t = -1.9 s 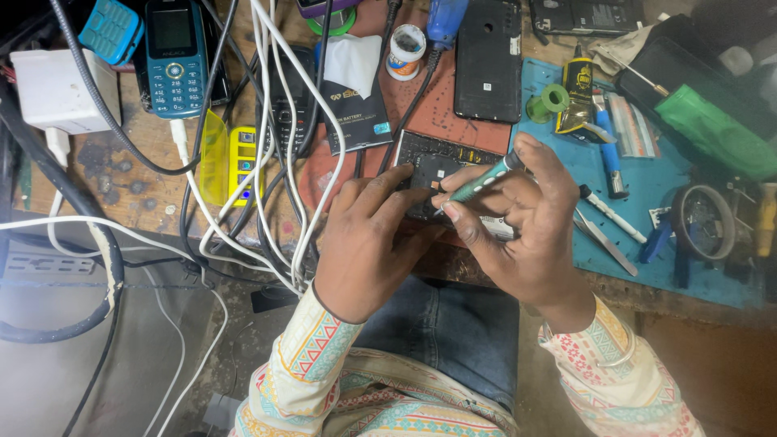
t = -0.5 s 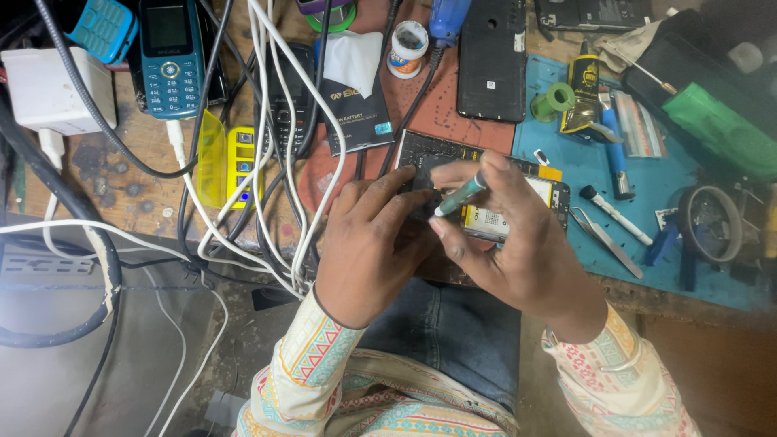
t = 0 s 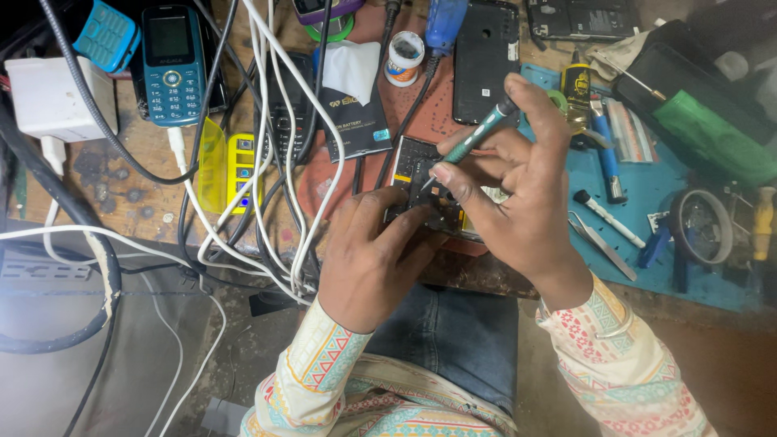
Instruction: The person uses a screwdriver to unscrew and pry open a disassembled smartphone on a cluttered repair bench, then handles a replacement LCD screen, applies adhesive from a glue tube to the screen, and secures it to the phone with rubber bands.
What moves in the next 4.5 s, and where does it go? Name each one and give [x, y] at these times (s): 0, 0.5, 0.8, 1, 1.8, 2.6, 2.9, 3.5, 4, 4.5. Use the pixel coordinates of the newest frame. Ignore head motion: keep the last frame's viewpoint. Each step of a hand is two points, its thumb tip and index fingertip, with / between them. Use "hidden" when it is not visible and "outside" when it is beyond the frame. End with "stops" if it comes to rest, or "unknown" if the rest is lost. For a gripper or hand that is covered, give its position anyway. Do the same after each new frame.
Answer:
green precision screwdriver: [471, 140] [449, 162] [473, 119] [470, 118] [512, 109] [503, 123] [510, 124] [609, 198] [595, 205] [595, 205]
left hand: [434, 242]/[425, 206] [435, 240]/[403, 196] [437, 241]/[418, 193] stops
right hand: [445, 169]/[521, 92] [434, 191]/[481, 116] [455, 146]/[517, 66] [449, 143]/[508, 68] [484, 136]/[568, 55] [475, 151]/[545, 79] [485, 150]/[562, 80] [608, 220]/[623, 211] [558, 261]/[571, 239] [519, 269]/[532, 235]

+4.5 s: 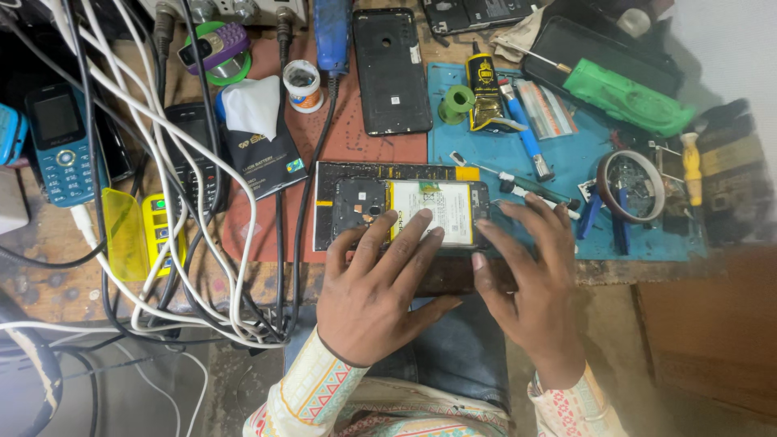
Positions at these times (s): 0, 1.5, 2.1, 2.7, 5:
left hand: [452, 302]/[432, 233] [354, 274]/[343, 248] [347, 286]/[338, 262] [328, 360]/[316, 362] unknown
right hand: [480, 260]/[483, 225] [563, 259]/[573, 223] [599, 288]/[625, 280] [504, 284]/[534, 264] [626, 316]/[600, 302]

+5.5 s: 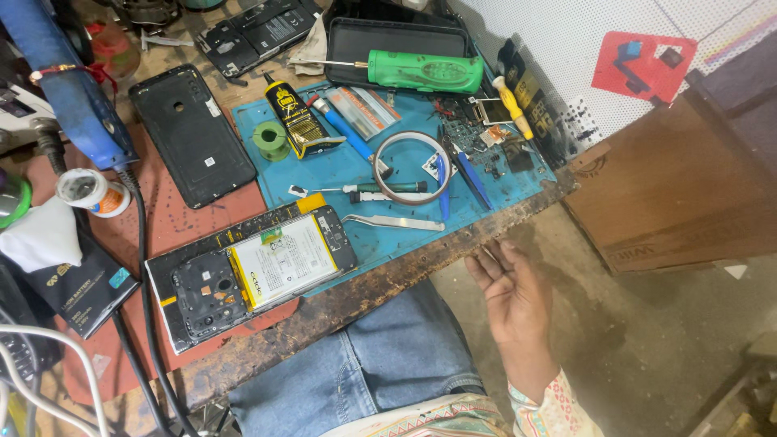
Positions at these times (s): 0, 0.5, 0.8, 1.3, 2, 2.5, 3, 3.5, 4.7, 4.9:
opened Oppo smartphone: [265, 271] [265, 271] [265, 271] [265, 271] [273, 269] [275, 270] [270, 268] [278, 270] [222, 305] [235, 309]
small translucent white plastic piece: hidden hidden [506, 237] [413, 247] hidden hidden hidden hidden hidden hidden
right hand: [509, 251]/[503, 245] [507, 246]/[503, 244] [518, 250]/[515, 249] [431, 260]/[427, 247] [367, 248]/[373, 230] [361, 229]/[344, 190] [351, 243]/[330, 197] [367, 286]/[318, 181] [386, 262]/[393, 231] [388, 249]/[393, 235]

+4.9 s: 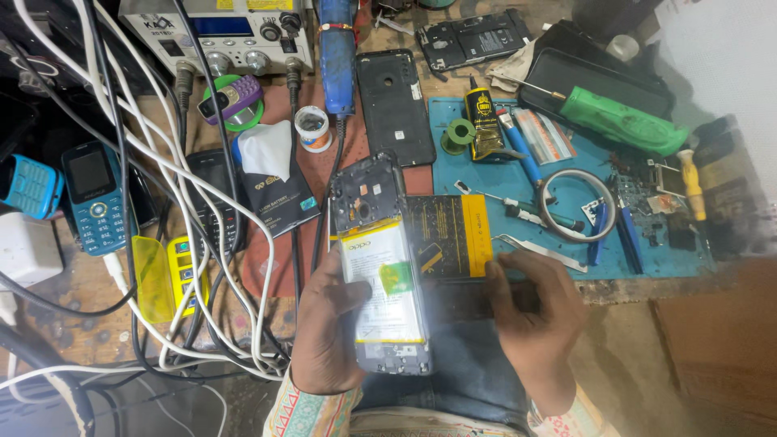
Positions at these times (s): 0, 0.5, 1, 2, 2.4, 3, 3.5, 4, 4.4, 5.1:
opened Oppo smartphone: [379, 263] [381, 290] [329, 257] [352, 261] [344, 258] [346, 234] [366, 227] [370, 224] [380, 230] [384, 231]
black phone back cover: [395, 108] [395, 108] [395, 108] [607, 57] [439, 222] [511, 191] [505, 175] [426, 180] [384, 212] [382, 213]
left hand: [358, 290]/[377, 234] [355, 299]/[399, 247] [325, 283]/[314, 224] [323, 290]/[323, 240] [304, 273]/[335, 227] [294, 233]/[358, 191] [318, 233]/[374, 184] [334, 237]/[375, 183] [354, 233]/[367, 177] [362, 234]/[367, 178]
right hand: [497, 268]/[509, 257] [488, 268]/[499, 260] [468, 235]/[475, 218] [648, 96]/[673, 72] [493, 240]/[504, 213] [567, 237]/[526, 186] [548, 246]/[507, 168] [469, 244]/[451, 186] [409, 282]/[400, 219] [406, 283]/[402, 221]

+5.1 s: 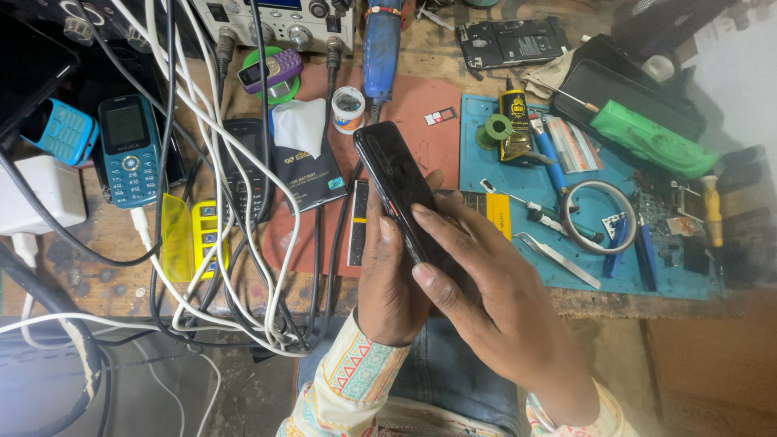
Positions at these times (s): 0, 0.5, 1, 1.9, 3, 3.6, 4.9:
opened Oppo smartphone: [401, 221] [394, 225] [416, 219] [432, 235] [436, 265] [483, 278] [411, 236]
black phone back cover: [408, 200] [401, 213] [436, 197] hidden hidden [488, 269] [427, 218]
left hand: [382, 221]/[391, 167] [372, 223]/[355, 173] [398, 229]/[386, 192] [418, 248]/[400, 196] [424, 266]/[413, 210] [473, 309]/[483, 254] [393, 249]/[359, 213]
right hand: [422, 273]/[424, 212] [442, 292]/[452, 250] [475, 277]/[477, 249] [479, 263]/[503, 232] [497, 269]/[495, 252] [504, 292]/[522, 232] [481, 287]/[489, 252]

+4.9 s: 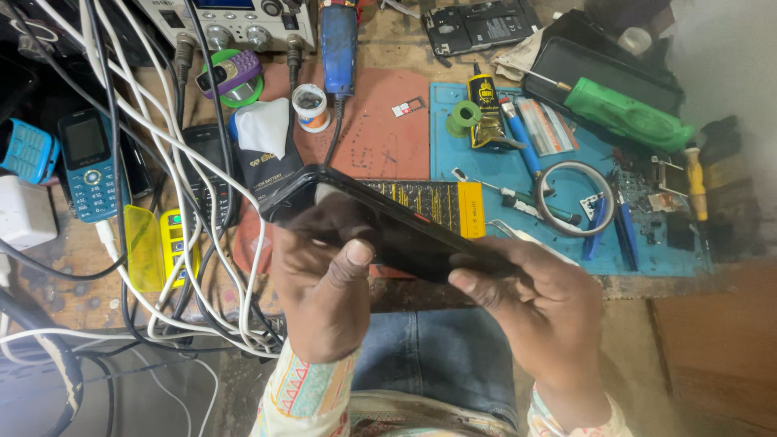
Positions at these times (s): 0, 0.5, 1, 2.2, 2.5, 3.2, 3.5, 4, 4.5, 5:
opened Oppo smartphone: [388, 231] [462, 253] [476, 258] [463, 251] [430, 239] [432, 251] [437, 250] [449, 251] [455, 249] [448, 263]
black phone back cover: [403, 211] [462, 250] [476, 253] [463, 246] [430, 235] [431, 247] [437, 245] [449, 247] [455, 246] [448, 252]
left hand: [370, 245]/[335, 212] [423, 261]/[438, 218] [443, 274]/[437, 225] [427, 276]/[427, 234] [387, 253]/[376, 214] [411, 267]/[413, 238] [401, 264]/[404, 240] [395, 266]/[399, 243] [413, 269]/[414, 233] [399, 275]/[395, 238]
right hand: [463, 277]/[470, 242] [490, 267]/[502, 234] [522, 270]/[547, 233] [506, 255]/[518, 213] [486, 254]/[491, 217] [455, 265]/[445, 234] [473, 264]/[473, 229] [494, 264]/[497, 228] [494, 266]/[503, 225] [521, 271]/[533, 243]

